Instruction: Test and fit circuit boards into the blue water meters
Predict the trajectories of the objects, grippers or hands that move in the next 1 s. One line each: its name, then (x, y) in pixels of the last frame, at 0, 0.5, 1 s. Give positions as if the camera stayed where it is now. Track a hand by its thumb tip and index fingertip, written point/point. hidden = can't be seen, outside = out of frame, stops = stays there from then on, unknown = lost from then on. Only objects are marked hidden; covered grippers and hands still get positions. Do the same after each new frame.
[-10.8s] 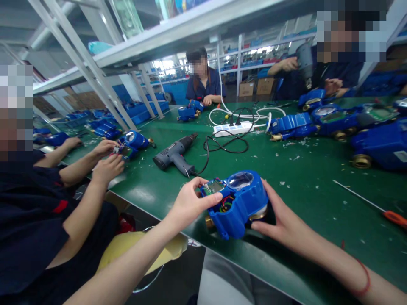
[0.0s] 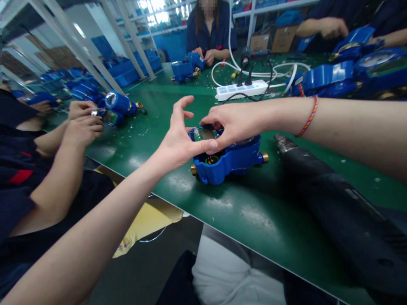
left hand: (222, 145)/(195, 98) (218, 173)/(200, 124) (219, 167)/(203, 125)
right hand: (204, 150)/(211, 139) (203, 151)/(199, 131) (203, 144)/(202, 130)

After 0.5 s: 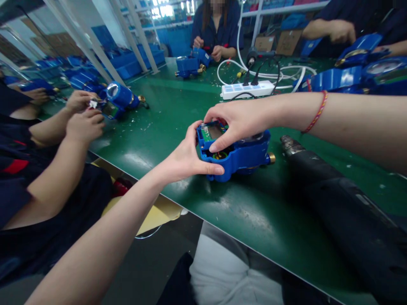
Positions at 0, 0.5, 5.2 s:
blue water meter: (234, 154) (235, 152) (238, 166)
green circuit board with display in blue tray: (213, 133) (215, 130) (209, 159)
left hand: (229, 173)/(208, 121) (230, 166)/(211, 122) (225, 174)/(199, 153)
right hand: (211, 150)/(206, 128) (211, 142)/(209, 128) (340, 264)/(339, 223)

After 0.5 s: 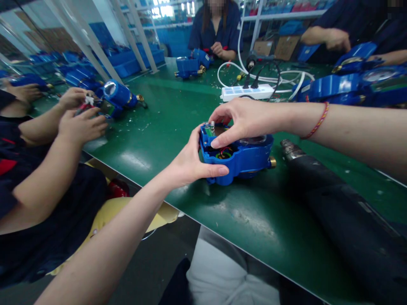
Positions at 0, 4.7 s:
blue water meter: (237, 156) (240, 170)
green circuit board with display in blue tray: (216, 132) (211, 163)
left hand: (233, 171)/(213, 124) (227, 178)/(200, 156)
right hand: (212, 145)/(210, 130) (350, 278)/(350, 236)

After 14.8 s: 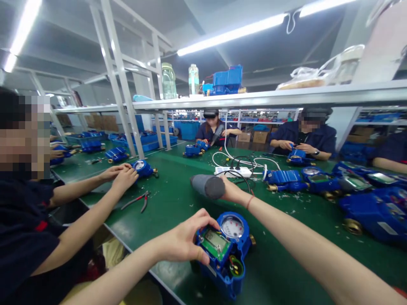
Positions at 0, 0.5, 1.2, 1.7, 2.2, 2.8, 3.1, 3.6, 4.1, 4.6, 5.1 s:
blue water meter: (227, 247) (230, 248) (233, 247) (228, 259) (226, 254) (217, 252) (219, 248) (230, 250) (222, 273) (222, 251) (225, 242)
gray heat gun: (207, 186) (197, 202) stops
green circuit board with display in blue tray: (214, 244) (217, 247) (221, 247) (220, 253) (221, 252) (218, 241) (224, 260) (224, 251) (234, 250) (247, 224) (256, 230)
left hand: (218, 269)/(220, 233) (221, 272)/(224, 237) (226, 269)/(225, 235) (224, 261)/(227, 240) (226, 261)/(225, 230) (226, 256)/(218, 216) (219, 268)/(236, 245) (227, 264)/(245, 222) (229, 247)/(222, 203) (231, 285)/(209, 229) (236, 269)/(224, 240)
right hand: (209, 193)/(209, 187) (206, 209)/(204, 201) (208, 206)/(206, 197) (239, 294)/(225, 227) (231, 293)/(222, 226) (227, 284)/(224, 222) (226, 282)/(226, 222) (227, 287)/(227, 221) (227, 277)/(223, 214) (246, 247)/(243, 210) (260, 253)/(250, 210)

